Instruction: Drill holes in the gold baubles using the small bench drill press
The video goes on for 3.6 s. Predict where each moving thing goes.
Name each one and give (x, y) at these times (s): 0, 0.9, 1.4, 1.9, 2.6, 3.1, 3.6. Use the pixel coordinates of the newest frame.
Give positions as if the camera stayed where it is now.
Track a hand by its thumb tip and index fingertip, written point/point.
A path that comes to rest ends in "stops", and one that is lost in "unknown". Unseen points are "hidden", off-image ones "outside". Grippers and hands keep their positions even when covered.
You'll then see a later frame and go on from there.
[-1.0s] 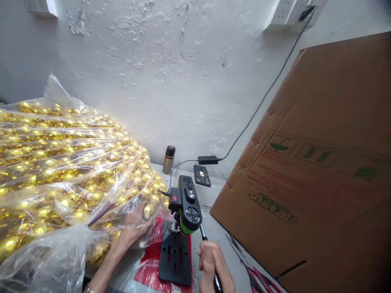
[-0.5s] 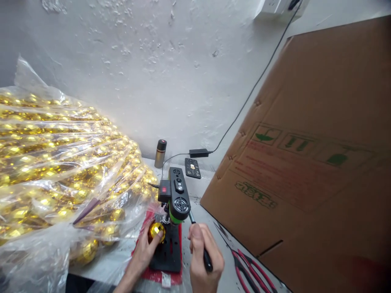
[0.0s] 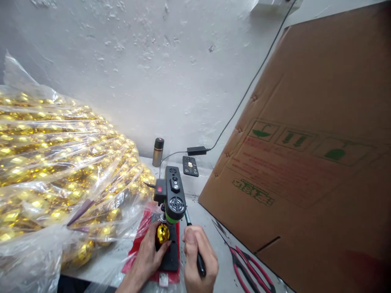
gold bauble: (162, 234) (166, 239) (167, 239) (167, 239) (167, 240) (167, 241) hidden
drill press lever with black grip: (194, 243) hidden hidden (189, 244) (184, 246) (198, 236) (191, 244)
left hand: (165, 239)/(162, 223) (171, 243)/(167, 230) (170, 245)/(167, 229) (170, 244)/(167, 229) (171, 246)/(169, 229) (169, 252)/(167, 232) (117, 216)/(121, 219)

